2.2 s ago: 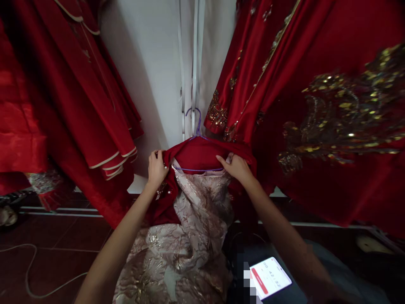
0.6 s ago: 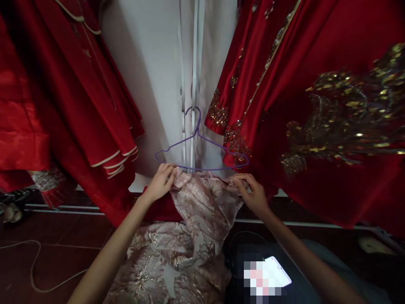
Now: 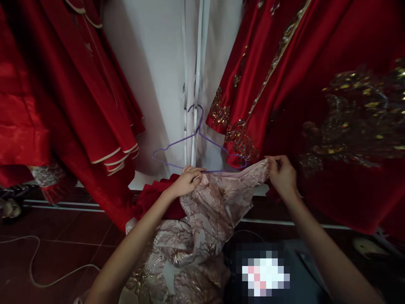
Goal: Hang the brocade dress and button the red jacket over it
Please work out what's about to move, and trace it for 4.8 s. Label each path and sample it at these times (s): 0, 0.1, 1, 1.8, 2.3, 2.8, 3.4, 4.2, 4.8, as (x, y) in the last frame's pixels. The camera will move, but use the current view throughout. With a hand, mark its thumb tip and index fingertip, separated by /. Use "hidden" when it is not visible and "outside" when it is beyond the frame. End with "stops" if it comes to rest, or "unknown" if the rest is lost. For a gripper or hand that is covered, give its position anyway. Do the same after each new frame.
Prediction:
pink and gold brocade dress: (193, 236) (193, 236) (193, 237) (192, 237) (192, 236) (194, 237) (195, 241) (187, 247) (187, 247)
red jacket with jeweled clasps: (156, 196) (156, 196) (156, 196) (156, 196) (156, 196) (160, 194) (170, 189) (161, 181) (184, 165)
left hand: (201, 178)/(204, 183) (202, 179)/(204, 183) (205, 181)/(208, 185) (157, 171)/(158, 172) (164, 155)/(169, 154) unknown
right hand: (271, 160)/(270, 160) (270, 160)/(270, 160) (264, 153)/(261, 153) (243, 148)/(241, 149) (240, 150)/(239, 152) (240, 150)/(239, 154) (235, 156)/(241, 167) (197, 169)/(195, 162) unknown

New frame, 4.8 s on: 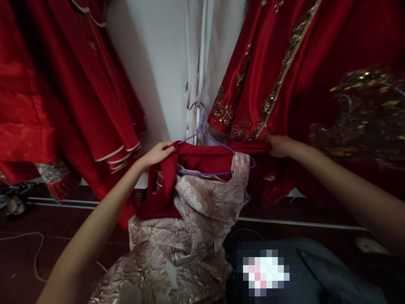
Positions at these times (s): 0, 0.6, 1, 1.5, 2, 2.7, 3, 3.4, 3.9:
red jacket with jeweled clasps: (190, 162) (201, 165) (205, 162) (206, 171) (202, 174) (202, 173) (202, 173) (202, 173) (205, 172)
left hand: (177, 149)/(177, 154) (185, 159)/(183, 154) (182, 170)/(181, 165) (198, 179)/(194, 170) (193, 178)/(192, 174) (198, 180)/(199, 178) (201, 179)/(202, 180) (192, 193)/(199, 183) (192, 197)/(193, 194)

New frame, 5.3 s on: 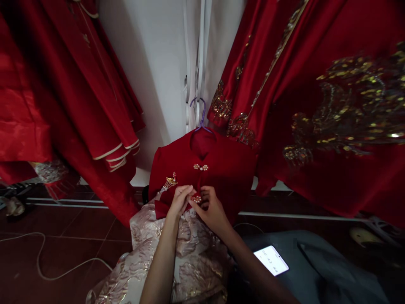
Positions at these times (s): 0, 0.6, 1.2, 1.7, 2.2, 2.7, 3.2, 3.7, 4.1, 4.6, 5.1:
left hand: (194, 188)/(194, 194) (172, 181)/(166, 178) (177, 181)/(174, 179) (174, 180)/(172, 177) (177, 180)/(175, 177) (175, 179)/(174, 177) (185, 206)/(184, 200) (180, 213)/(185, 205) (184, 203)/(185, 204) (184, 197)/(183, 197) (186, 199)/(184, 198)
right hand: (192, 203)/(200, 191) (202, 199)/(203, 192) (191, 180)/(192, 177) (181, 177)/(184, 175) (182, 177)/(183, 173) (180, 174)/(180, 170) (199, 204)/(196, 197) (198, 212)/(201, 210) (207, 196)/(208, 194) (191, 195)/(190, 193) (189, 198)/(189, 196)

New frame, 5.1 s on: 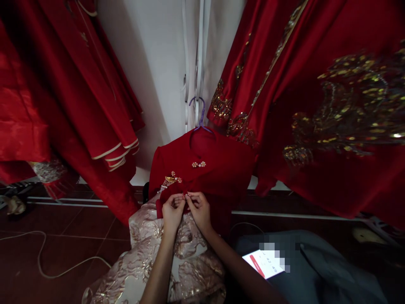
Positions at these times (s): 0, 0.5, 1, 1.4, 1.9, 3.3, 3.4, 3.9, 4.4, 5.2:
left hand: (185, 199)/(183, 197) (187, 201)/(184, 197) (186, 201)/(185, 198) (185, 201)/(182, 195) (182, 202)/(181, 197) (177, 182)/(179, 182) (177, 179)/(178, 178) (178, 179)/(177, 178) (201, 168)/(201, 164) (201, 163)/(201, 162)
right hand: (189, 198)/(188, 196) (189, 198)/(185, 190) (190, 197)/(187, 192) (191, 197)/(188, 196) (194, 198)/(192, 196) (197, 205)/(197, 202) (197, 206)/(196, 202) (196, 206)/(196, 202) (196, 206)/(196, 203) (206, 152)/(205, 144)

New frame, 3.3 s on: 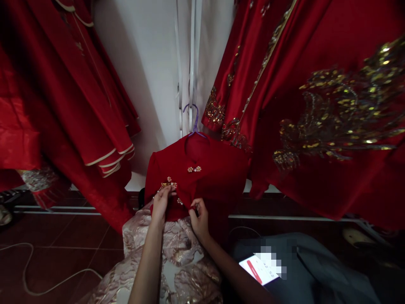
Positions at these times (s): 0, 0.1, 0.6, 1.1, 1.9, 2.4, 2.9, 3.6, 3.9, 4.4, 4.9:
pink and gold brocade dress: (176, 253) (176, 253) (176, 253) (176, 253) (176, 253) (176, 253) (184, 236) (186, 234) (184, 237) (183, 238) (183, 241)
red jacket with jeweled clasps: (195, 179) (195, 179) (195, 179) (198, 180) (196, 181) (186, 162) (148, 204) stops
left hand: (172, 188)/(174, 188) (172, 184)/(173, 184) (173, 184)/(172, 183) (195, 173)/(195, 169) (195, 168)/(195, 167) (153, 156)/(153, 149) (150, 182)/(148, 177) (150, 168)/(151, 170) (169, 171)/(168, 171) (192, 178)/(191, 180) (192, 180)/(192, 182)
right hand: (193, 211)/(192, 207) (192, 211)/(191, 207) (191, 211)/(191, 207) (191, 211)/(191, 208) (199, 157)/(199, 149) (215, 155)/(222, 158) (231, 155)/(229, 155) (242, 161)/(242, 162) (230, 178)/(227, 179) (261, 158)/(260, 158) (260, 156)/(259, 155)

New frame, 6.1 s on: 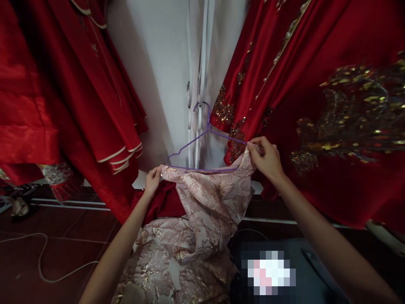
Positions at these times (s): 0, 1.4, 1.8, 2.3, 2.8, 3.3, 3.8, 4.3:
pink and gold brocade dress: (196, 233) (199, 234) (200, 236) (200, 239) (202, 242) (198, 241) stops
red jacket with jeweled clasps: (165, 201) (165, 201) (165, 201) (156, 197) (173, 185) (167, 179) (183, 167) (190, 163)
left hand: (161, 169)/(163, 169) (158, 174)/(160, 170) (151, 179)/(149, 179) (151, 169)/(151, 171) (182, 143)/(180, 148) (169, 147)/(174, 154) (175, 151)/(175, 156) (179, 157)/(178, 157)
right hand: (249, 145)/(249, 145) (246, 148)/(246, 149) (245, 148)/(247, 151) (246, 148)/(248, 152) (241, 150)/(246, 162) (205, 173)/(198, 173) (229, 141)/(226, 135) (263, 153)/(265, 150)

